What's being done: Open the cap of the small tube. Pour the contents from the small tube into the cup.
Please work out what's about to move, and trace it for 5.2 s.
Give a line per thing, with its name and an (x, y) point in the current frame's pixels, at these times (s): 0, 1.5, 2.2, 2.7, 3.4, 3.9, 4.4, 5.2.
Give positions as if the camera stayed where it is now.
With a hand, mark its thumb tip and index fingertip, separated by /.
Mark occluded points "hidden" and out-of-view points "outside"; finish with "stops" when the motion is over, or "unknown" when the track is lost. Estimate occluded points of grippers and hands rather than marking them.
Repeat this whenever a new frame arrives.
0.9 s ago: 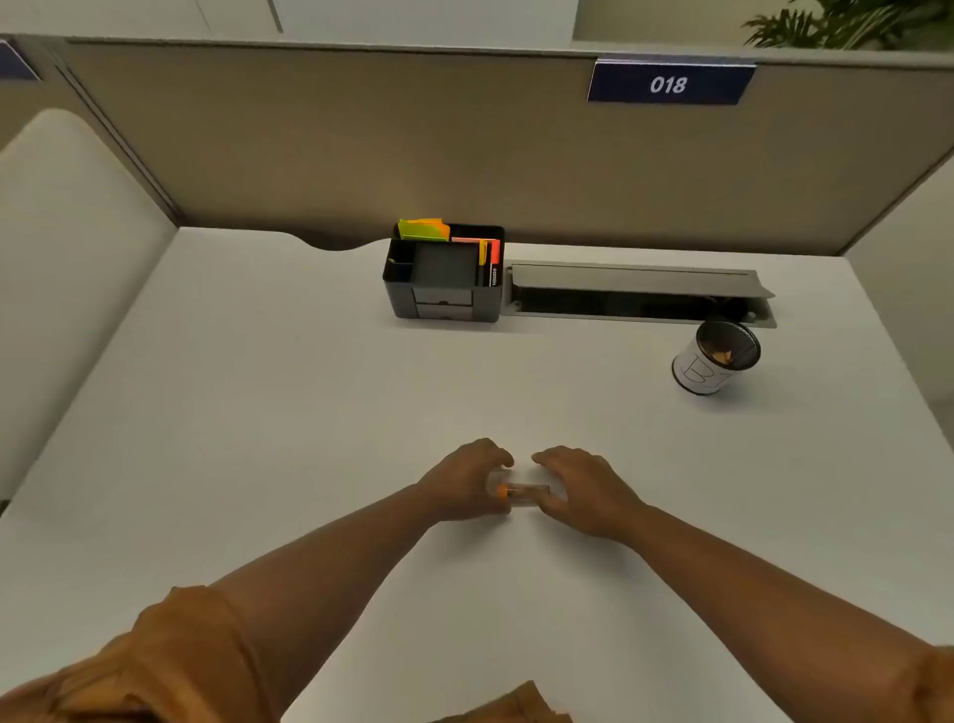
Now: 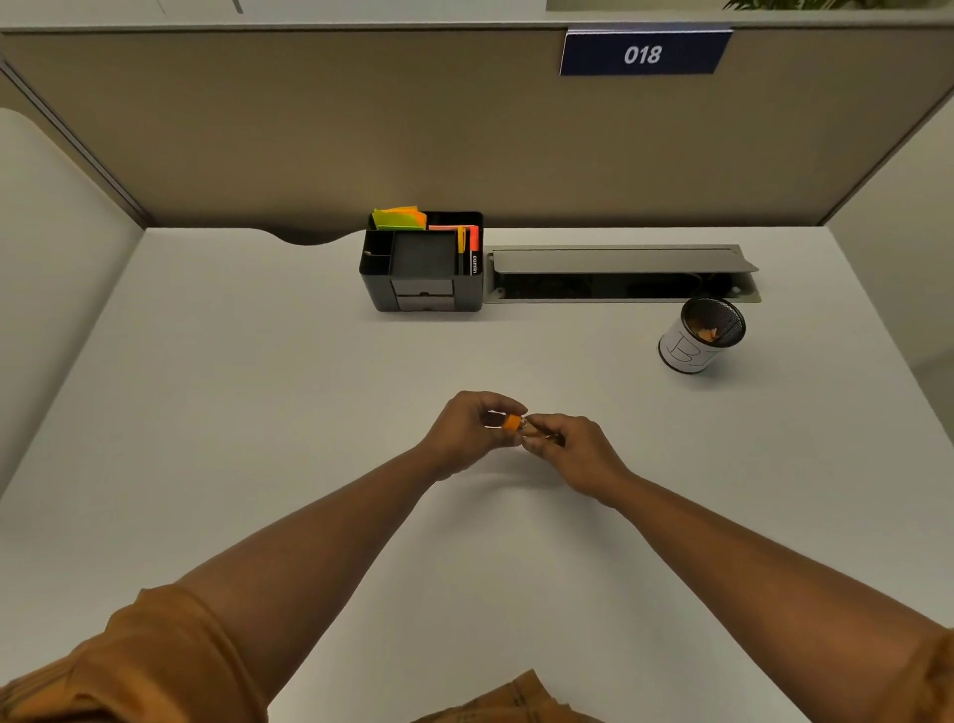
small clear tube: (537, 431) (563, 417) (651, 359) (662, 351) (738, 325) stops
orange tube cap: (511, 425) (500, 437) (510, 449) (527, 434) (624, 386) (627, 386) (628, 386) (631, 361)
left hand: (520, 441)/(523, 417) (493, 449)/(502, 430) (500, 456)/(507, 456) (527, 442)/(525, 429) (616, 389)/(623, 380) (620, 393)/(625, 382) (620, 395)/(625, 382) (634, 370)/(632, 351)
right hand: (527, 441)/(518, 425) (567, 431)/(555, 410) (643, 369)/(645, 345) (656, 359)/(661, 337) (739, 329)/(743, 319) (721, 330)/(735, 311) (726, 316)/(742, 299) (737, 323)/(762, 304)

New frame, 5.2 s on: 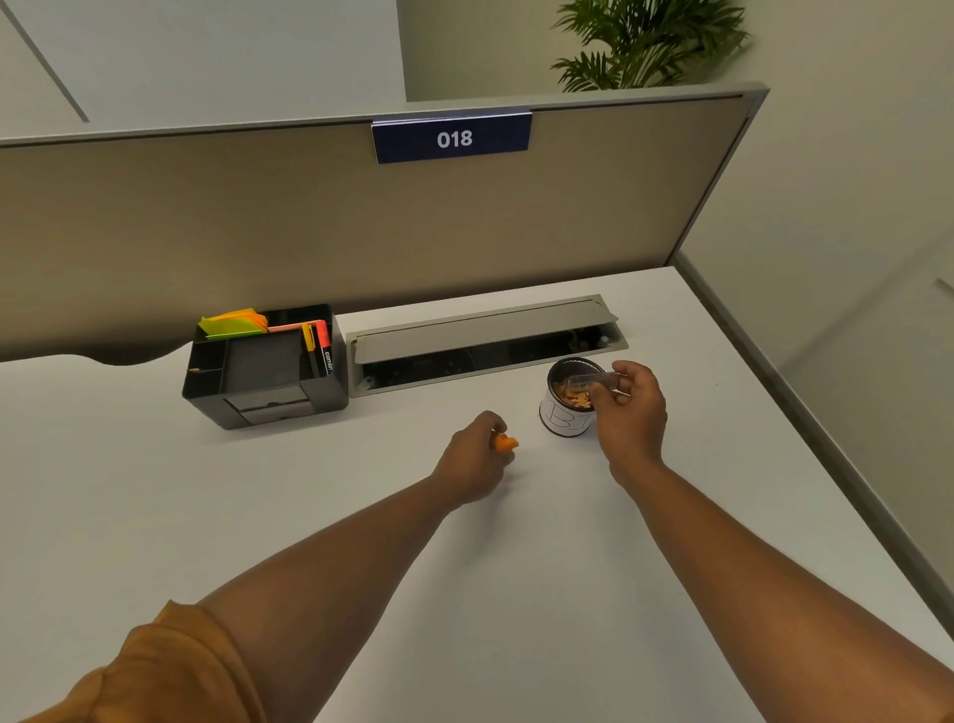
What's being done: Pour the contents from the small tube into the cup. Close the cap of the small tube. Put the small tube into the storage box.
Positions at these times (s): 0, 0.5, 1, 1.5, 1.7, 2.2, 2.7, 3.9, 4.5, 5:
small clear tube: (595, 383) (492, 440) (384, 506) (373, 536) (370, 543) (366, 546) (375, 541) (369, 503) (310, 398) (270, 366)
orange tube cap: (505, 443) (432, 450) (342, 517) (333, 544) (329, 549) (325, 553) (339, 547) (333, 508) (277, 401) (241, 370)
left hand: (510, 453)/(505, 431) (439, 463)/(432, 434) (339, 535)/(342, 498) (311, 537)/(330, 538) (310, 530)/(333, 548) (313, 523)/(331, 552) (325, 540)/(338, 534) (304, 546)/(308, 530) (272, 546)/(278, 513) (289, 532)/(287, 512)
right hand: (596, 388)/(614, 365) (504, 438)/(508, 418) (395, 513)/(395, 491) (385, 557)/(380, 526) (387, 561)/(379, 534) (389, 563)/(371, 538) (388, 560)/(386, 528) (378, 516)/(373, 490) (313, 404)/(312, 390) (277, 372)/(273, 357)

